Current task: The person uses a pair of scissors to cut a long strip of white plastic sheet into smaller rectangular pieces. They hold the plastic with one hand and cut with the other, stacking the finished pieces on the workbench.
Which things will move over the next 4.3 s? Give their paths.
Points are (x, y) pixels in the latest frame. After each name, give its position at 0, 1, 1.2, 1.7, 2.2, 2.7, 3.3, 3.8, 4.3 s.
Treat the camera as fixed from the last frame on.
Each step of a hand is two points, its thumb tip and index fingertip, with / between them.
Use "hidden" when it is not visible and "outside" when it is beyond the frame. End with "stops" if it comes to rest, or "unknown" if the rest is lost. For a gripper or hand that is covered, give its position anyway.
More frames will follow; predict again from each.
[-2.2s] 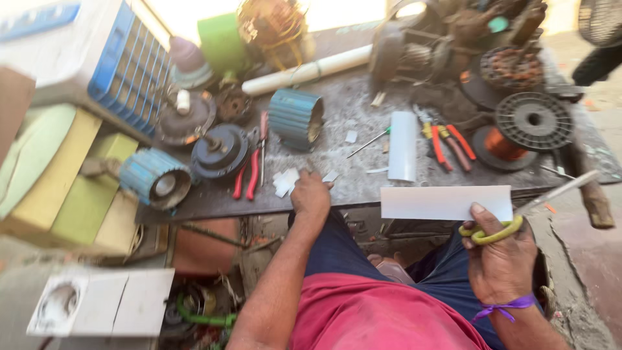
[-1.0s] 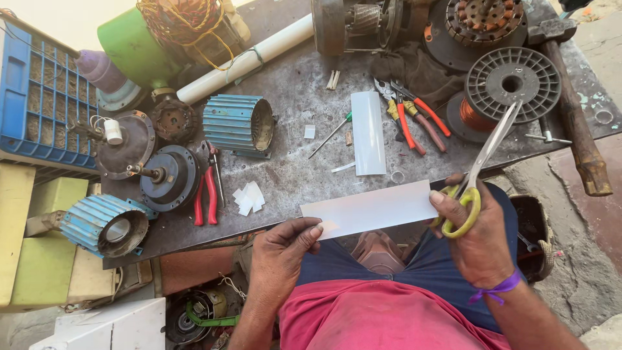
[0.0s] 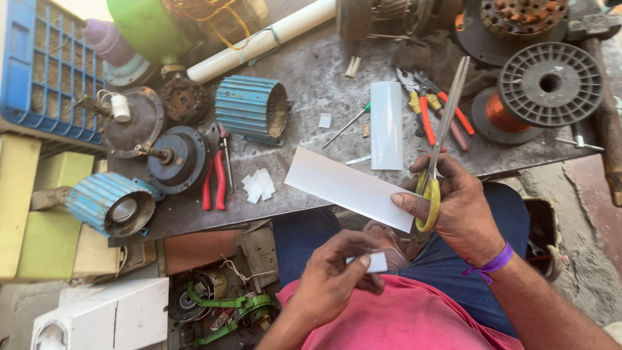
yellow-handled scissors: (434, 160) (389, 247) (389, 247) (391, 246) (391, 240) (395, 236) (442, 196) (447, 199) (421, 203)
long white plastic strip: (350, 189) (302, 208) (302, 207) (304, 209) (308, 213) (315, 216) (328, 200) (359, 170) (333, 184)
small white plastic rectangle: (369, 262) hidden hidden hidden hidden hidden hidden (331, 234) (352, 236)
left hand: (366, 257)/(374, 251) (348, 193)/(350, 190) (350, 192)/(351, 186) (353, 197)/(354, 188) (361, 203)/(362, 199) (368, 209)/(370, 204) (374, 219)/(376, 217) (335, 238)/(338, 216) (354, 237)/(353, 227)
right hand: (400, 199)/(413, 170) (378, 280)/(378, 255) (374, 274)/(375, 251) (380, 271)/(379, 256) (378, 263)/(378, 245) (381, 257)/(378, 239) (412, 226)/(420, 199) (406, 220)/(423, 200) (381, 235)/(394, 215)

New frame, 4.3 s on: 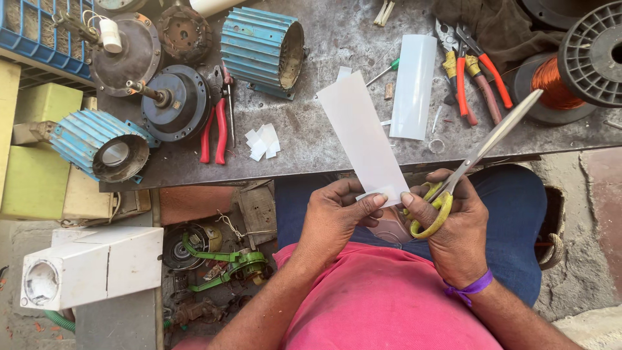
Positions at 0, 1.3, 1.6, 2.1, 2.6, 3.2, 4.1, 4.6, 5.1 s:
yellow-handled scissors: (463, 169) (460, 173) (461, 173) (438, 180) (454, 180) (453, 181) (448, 179) (446, 177) (447, 168)
long white plastic strip: (363, 137) (383, 133) (383, 134) (424, 150) (458, 142) (457, 144) (462, 138) (458, 137) (421, 127)
small white plastic rectangle: (377, 196) (390, 198) (391, 198) (383, 210) (389, 181) (391, 180) (387, 167) (385, 166) (364, 158)
left hand: (381, 197)/(378, 187) (375, 205)/(377, 198) (374, 203)/(377, 197) (367, 205)/(369, 200) (383, 185)/(385, 179) (383, 181)/(387, 176) (387, 184)/(380, 159) (383, 184)/(377, 159) (363, 170)/(356, 148)
right hand: (410, 199)/(428, 178) (415, 201)/(429, 180) (416, 200)/(431, 178) (401, 213)/(412, 182) (409, 191)/(427, 161) (410, 189)/(425, 162) (403, 184)/(424, 157) (400, 183)/(421, 154) (416, 176)/(425, 164)

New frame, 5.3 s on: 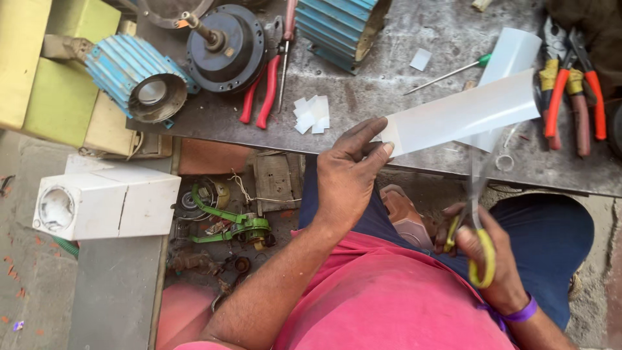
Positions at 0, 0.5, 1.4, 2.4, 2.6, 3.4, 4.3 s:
yellow-handled scissors: (473, 206) (404, 193) (401, 178) (457, 137) (477, 155) (489, 188) (492, 189)
long white plastic strip: (458, 115) (441, 115) (442, 121) (447, 139) (467, 153) (485, 158) (485, 155)
small white plastic rectangle: (387, 136) (379, 134) (379, 137) (293, 126) (334, 175) (421, 180) (421, 174)
left hand: (389, 148)/(383, 122) (377, 144)/(372, 118) (379, 148)/(374, 123) (288, 133)/(276, 93) (333, 170)/(333, 155) (421, 173)/(409, 154) (413, 172)/(412, 158)
right hand: (459, 232)/(447, 212) (389, 220)/(387, 200) (388, 200)/(387, 191) (423, 153)/(466, 150) (443, 171)/(475, 164) (437, 198)/(478, 169) (437, 193)/(461, 164)

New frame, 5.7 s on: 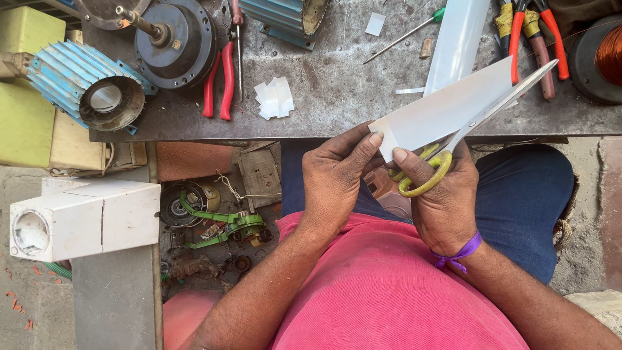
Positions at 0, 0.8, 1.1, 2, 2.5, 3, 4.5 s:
yellow-handled scissors: (453, 143) (459, 143) (459, 141) (395, 172) (392, 175) (389, 159) (465, 129)
long white plastic strip: (443, 110) (452, 105) (451, 104) (401, 75) (413, 81) (424, 88) (428, 120)
small white plastic rectangle: (384, 140) (389, 134) (388, 132) (344, 102) (355, 107) (363, 111) (324, 166)
left hand: (374, 138)/(376, 124) (390, 152)/(382, 125) (387, 150)/(380, 125) (344, 114)/(335, 90) (355, 118)/(348, 93) (362, 121)/(356, 95) (323, 156)/(324, 146)
right hand: (401, 154)/(423, 122) (405, 153)/(426, 122) (403, 152)/(424, 123) (381, 201)/(375, 177) (380, 202)/(375, 178) (374, 181)/(372, 161) (426, 137)/(454, 124)

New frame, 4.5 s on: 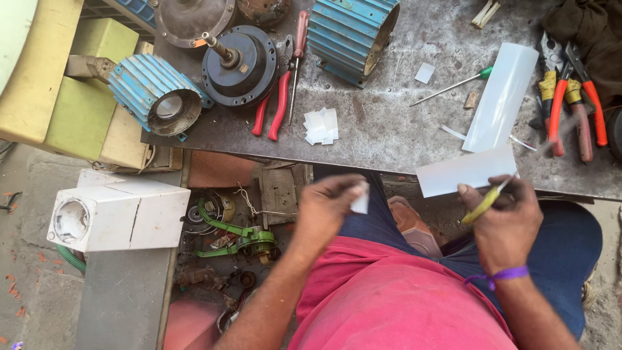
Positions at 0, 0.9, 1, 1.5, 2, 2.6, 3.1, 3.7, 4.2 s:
yellow-handled scissors: (503, 185) (507, 210) (507, 211) (505, 208) (495, 206) (490, 206) (491, 206) (486, 203) (457, 223)
long white plastic strip: (466, 171) (504, 191) (505, 190) (505, 185) (496, 184) (487, 183) (485, 182) (482, 181) (432, 137)
small white plastic rectangle: (361, 198) (433, 197) (437, 196) (437, 193) (431, 192) (430, 192) (429, 187) (426, 187) (390, 153)
left hand: (361, 189)/(363, 179) (433, 189)/(428, 183) (432, 191)/(430, 182) (429, 192)/(428, 180) (422, 191)/(423, 180) (427, 204)/(424, 187) (428, 204)/(424, 183) (426, 202)/(421, 183) (391, 162)/(385, 145)
right hand: (463, 187)/(492, 179) (453, 213)/(474, 186) (455, 212)/(473, 188) (451, 212)/(470, 186) (445, 210)/(463, 187) (442, 208)/(458, 189) (443, 208)/(454, 187) (439, 206)/(444, 186) (442, 244)/(427, 227)

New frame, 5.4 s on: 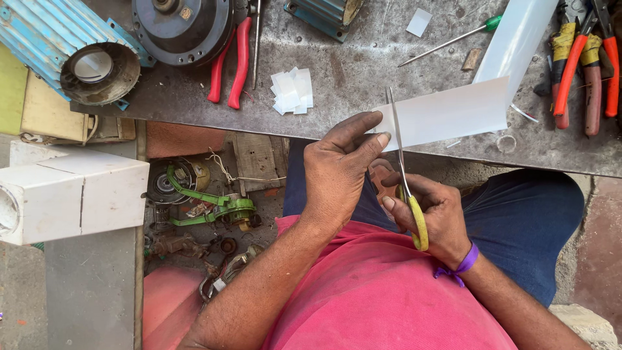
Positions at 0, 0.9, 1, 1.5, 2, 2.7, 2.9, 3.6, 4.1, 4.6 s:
yellow-handled scissors: (404, 180) (462, 155) (464, 163) (500, 167) (427, 218) (425, 219) (421, 214) (456, 101) (471, 94) (429, 223)
long white plastic strip: (440, 115) (429, 115) (429, 115) (429, 115) (429, 115) (429, 115) (429, 115) (422, 117) (430, 141) (415, 293)
small white plastic rectangle: (385, 129) (395, 200) (395, 206) (404, 188) (398, 178) (394, 176) (389, 175) (309, 106) hidden hidden
left hand: (385, 141)/(379, 119) (390, 206)/(400, 183) (389, 213)/(401, 191) (404, 188)/(412, 184) (388, 177)/(398, 170) (382, 175)/(392, 171) (377, 174)/(388, 169) (306, 105)/(303, 98) (300, 108)/(298, 82) (370, 243)/(365, 224)
right hand: (386, 201)/(385, 181) (412, 184)/(431, 151) (414, 191)/(432, 160) (438, 194)/(460, 165) (420, 274)/(409, 234) (419, 257)/(409, 238) (417, 255)/(408, 238) (437, 128)/(468, 96) (446, 134)/(477, 93) (413, 264)/(414, 221)

